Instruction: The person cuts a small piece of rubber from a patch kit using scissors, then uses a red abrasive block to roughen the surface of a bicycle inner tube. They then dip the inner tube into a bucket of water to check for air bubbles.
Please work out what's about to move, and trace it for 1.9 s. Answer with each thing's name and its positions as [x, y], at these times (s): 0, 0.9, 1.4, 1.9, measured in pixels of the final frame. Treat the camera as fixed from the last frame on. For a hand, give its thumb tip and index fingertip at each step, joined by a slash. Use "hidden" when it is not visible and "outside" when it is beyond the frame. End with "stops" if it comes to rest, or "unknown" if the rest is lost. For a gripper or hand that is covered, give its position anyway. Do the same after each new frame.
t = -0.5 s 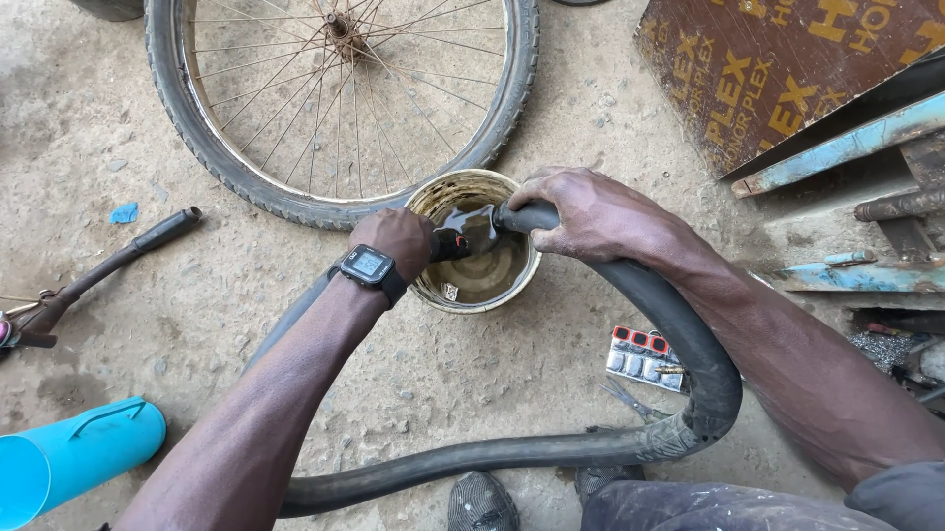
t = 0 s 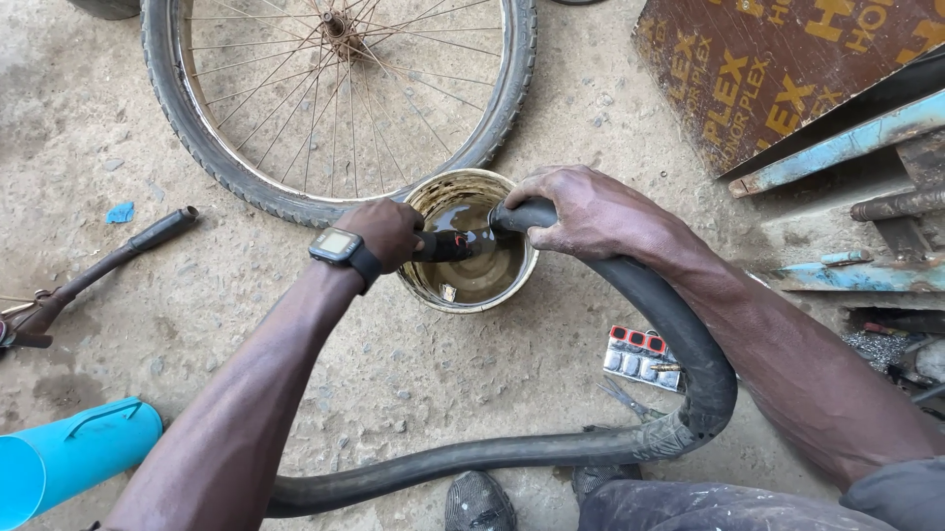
left hand: [418, 241]/[414, 242] [417, 237]/[423, 234] [420, 238]/[424, 234] [369, 221]/[383, 221]
right hand: [531, 232]/[502, 211] [524, 234]/[494, 212] [523, 233]/[496, 211] [552, 214]/[522, 187]

